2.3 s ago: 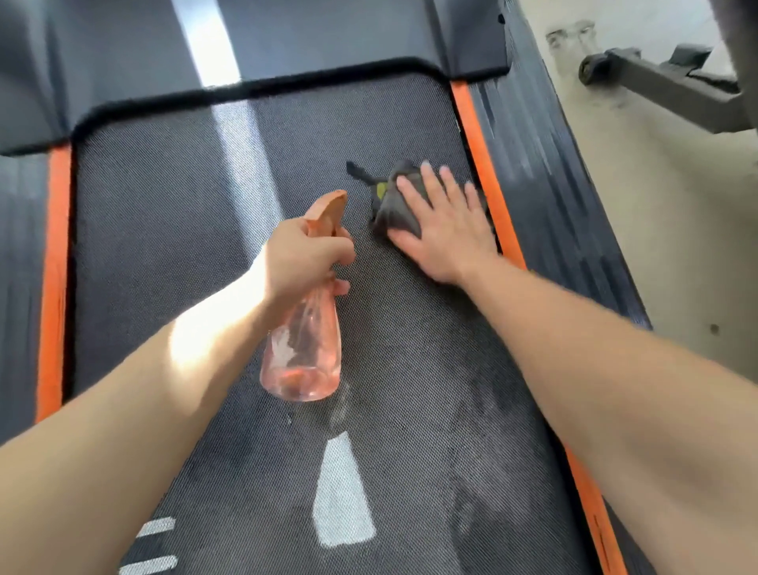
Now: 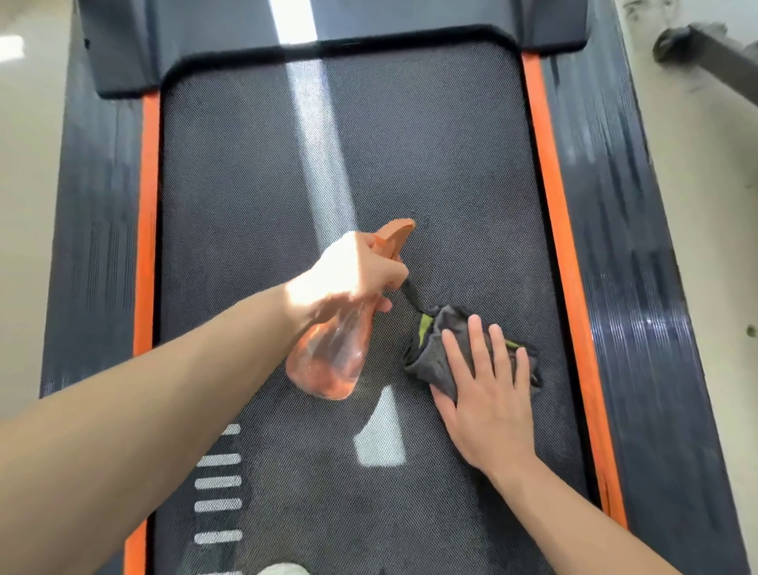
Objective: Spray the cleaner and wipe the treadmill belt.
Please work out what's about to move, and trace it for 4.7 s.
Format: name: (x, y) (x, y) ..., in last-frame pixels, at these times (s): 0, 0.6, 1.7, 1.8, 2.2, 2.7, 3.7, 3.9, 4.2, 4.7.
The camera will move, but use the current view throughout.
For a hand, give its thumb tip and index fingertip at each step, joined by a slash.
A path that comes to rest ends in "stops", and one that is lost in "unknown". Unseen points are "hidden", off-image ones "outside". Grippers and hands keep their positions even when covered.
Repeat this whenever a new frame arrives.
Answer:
orange translucent spray bottle: (343, 322) (296, 317) (282, 325) (284, 333) (255, 363) (204, 415) (257, 418) (242, 429) (212, 448) (189, 458)
gray cleaning cloth: (464, 353) (462, 246) (367, 432) (382, 395) (385, 271) (393, 209) (462, 283) (468, 282) (422, 229) (332, 385)
left hand: (401, 277)/(410, 253) (346, 262)/(356, 222) (327, 268)/(335, 236) (330, 276)/(336, 252) (299, 308)/(303, 292) (246, 355)/(259, 326) (308, 359)/(304, 353) (302, 378)/(306, 361) (261, 394)/(271, 367) (235, 384)/(232, 360)
right hand: (441, 382)/(456, 333) (438, 269)/(461, 226) (384, 474)/(345, 424) (399, 432)/(363, 380) (358, 312)/(370, 257) (371, 238)/(388, 195) (442, 317)/(469, 270) (438, 305)/(472, 260) (382, 239)/(402, 193) (335, 403)/(303, 360)

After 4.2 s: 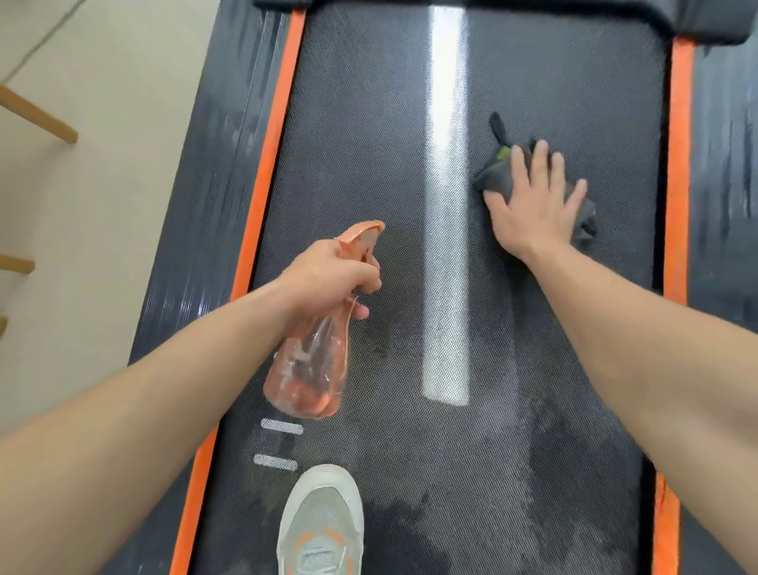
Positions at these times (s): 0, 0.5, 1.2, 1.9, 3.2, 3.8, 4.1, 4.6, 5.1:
orange translucent spray bottle: (320, 332) (296, 337) (232, 389) (181, 451) (178, 470) (159, 460) (157, 462) (166, 418) (153, 428)
gray cleaning cloth: (531, 192) (411, 319) (346, 337) (320, 295) (355, 226) (314, 301) (330, 292) (356, 263) (293, 366)
left hand: (378, 292)/(378, 278) (348, 283)/(350, 261) (268, 329)/(275, 312) (215, 378)/(220, 363) (217, 410)/(246, 374) (192, 397)/(207, 378) (192, 405)/(207, 384) (204, 359)/(223, 337) (192, 370)/(217, 323)
right hand: (489, 193)/(518, 153) (411, 335)/(388, 291) (346, 377)/(316, 330) (301, 327)/(293, 277) (324, 245)/(335, 201) (308, 337)/(298, 287) (302, 322)/(310, 271) (339, 294)/(344, 247) (304, 408)/(270, 366)

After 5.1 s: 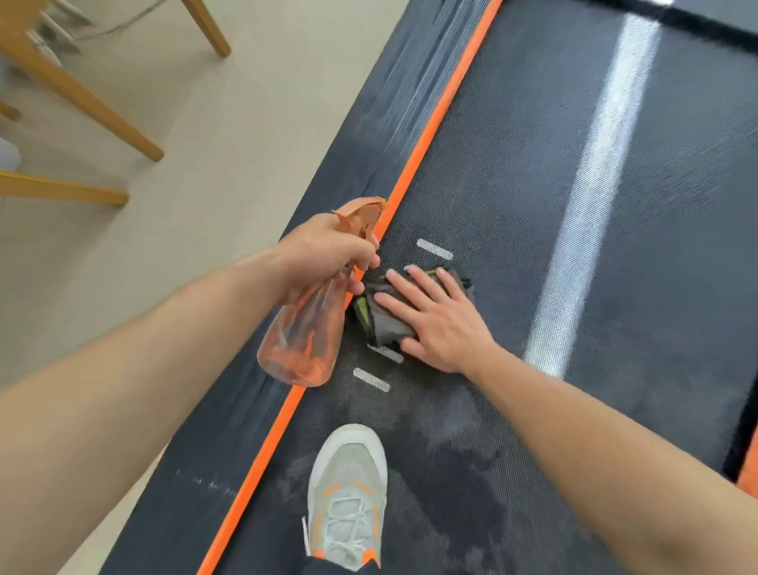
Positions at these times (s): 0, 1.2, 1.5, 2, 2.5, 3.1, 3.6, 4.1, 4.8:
orange translucent spray bottle: (317, 306) (331, 335) (326, 324) (326, 304) (412, 340) (540, 360) (572, 412) (582, 416) (563, 423)
gray cleaning cloth: (405, 303) (554, 242) (551, 247) (401, 356) (598, 339) (653, 426) (553, 511) (556, 512) (551, 506)
left hand: (372, 266)/(384, 238) (383, 302)/(393, 285) (379, 289)/(385, 278) (383, 277)/(391, 254) (472, 328)/(495, 299) (608, 377)/(618, 362) (637, 438)/(640, 427) (642, 435)/(644, 434) (623, 439)/(631, 439)
right hand: (405, 343)/(384, 298) (522, 249)/(559, 220) (514, 241)/(549, 214) (374, 397)/(374, 343) (555, 338)/(592, 317) (608, 422)/(661, 410) (509, 500)/(562, 480) (508, 499)/(563, 481) (504, 497)/(557, 478)

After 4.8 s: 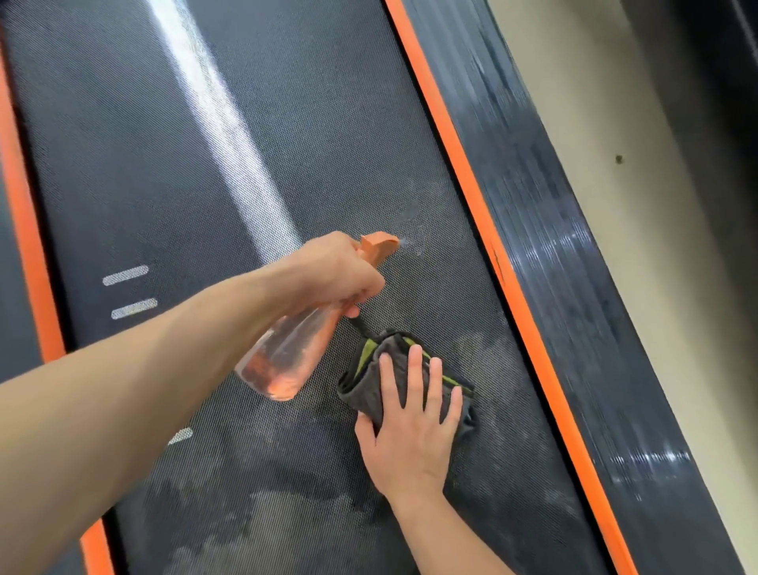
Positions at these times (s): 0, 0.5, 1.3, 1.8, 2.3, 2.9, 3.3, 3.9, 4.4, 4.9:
orange translucent spray bottle: (308, 324) (324, 294) (267, 309) (253, 327) (243, 328) (256, 318) (256, 309) (238, 326) (169, 443) (189, 464)
gray cleaning cloth: (403, 384) (413, 364) (403, 221) (377, 380) (376, 261) (413, 188) (411, 193) (345, 383) (345, 367) (318, 287)
left hand: (366, 291)/(363, 286) (382, 255)/(380, 251) (323, 261)/(324, 244) (305, 277)/(311, 254) (290, 275)/(289, 252) (297, 267)/(302, 226) (302, 258)/(308, 224) (284, 269)/(278, 226) (210, 377)/(234, 328) (219, 384)/(207, 342)
right hand: (365, 414)/(391, 359) (375, 383)/(400, 333) (381, 257)/(385, 206) (386, 425)/(342, 379) (373, 250)/(377, 256) (361, 204)/(403, 149) (369, 214)/(389, 165) (350, 422)/(300, 381) (348, 408)/(301, 373) (283, 319)/(277, 268)

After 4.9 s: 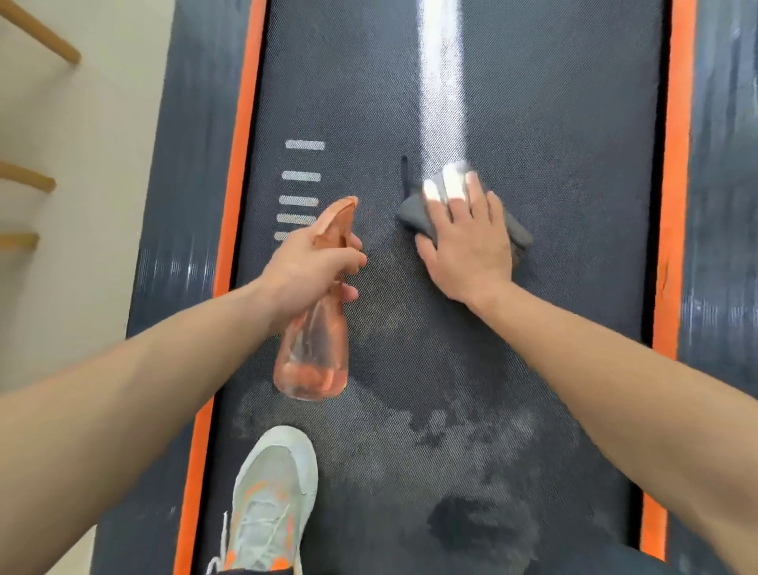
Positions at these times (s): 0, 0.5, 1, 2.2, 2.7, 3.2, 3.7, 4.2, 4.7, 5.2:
orange translucent spray bottle: (319, 314) (285, 353) (273, 389) (219, 436) (56, 475) (145, 485) (169, 467) (153, 456) (147, 437) (114, 488)
gray cleaning cloth: (462, 223) (413, 197) (391, 322) (357, 267) (290, 339) (296, 342) (366, 219) (329, 237) (311, 222) (291, 326)
left hand: (366, 262)/(369, 223) (323, 299)/(324, 271) (311, 329)/(311, 306) (254, 366)/(259, 351) (127, 394)/(144, 325) (194, 412)/(214, 374) (212, 420)/(241, 381) (187, 392)/(209, 360) (176, 378)/(199, 340) (164, 408)/(172, 352)
right hand: (419, 238)/(432, 190) (386, 223)/(385, 174) (388, 355)/(353, 309) (346, 308)/(317, 266) (287, 373)/(246, 341) (303, 378)/(255, 353) (348, 249)/(341, 199) (307, 265)/(290, 226) (294, 262)/(274, 222) (289, 365)/(253, 339)

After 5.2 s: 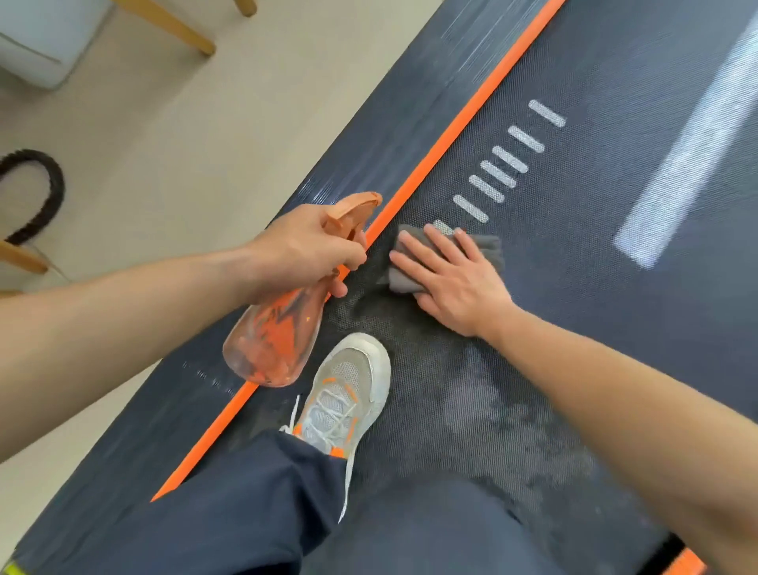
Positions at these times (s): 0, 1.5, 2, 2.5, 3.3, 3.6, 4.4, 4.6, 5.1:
orange translucent spray bottle: (294, 302) (236, 363) (278, 371) (268, 403) (257, 448) (264, 453) (255, 470) (235, 476) (242, 467)
gray cleaning cloth: (441, 261) (492, 232) (460, 325) (463, 326) (505, 325) (505, 324) (507, 309) (394, 326) (496, 296)
left hand: (362, 265)/(390, 224) (299, 341)/(312, 328) (330, 350)/(334, 342) (324, 376)/(326, 370) (311, 406)/(312, 401) (326, 422)/(332, 394) (303, 435)/(316, 394) (285, 435)/(288, 417) (296, 429)/(299, 406)
right hand: (419, 292)/(400, 252) (444, 250)/(462, 206) (413, 337)/(432, 294) (422, 336)/(443, 295) (460, 317)/(494, 285) (461, 320)/(493, 287) (461, 301)/(490, 267) (357, 349)/(361, 304) (448, 306)/(470, 263)

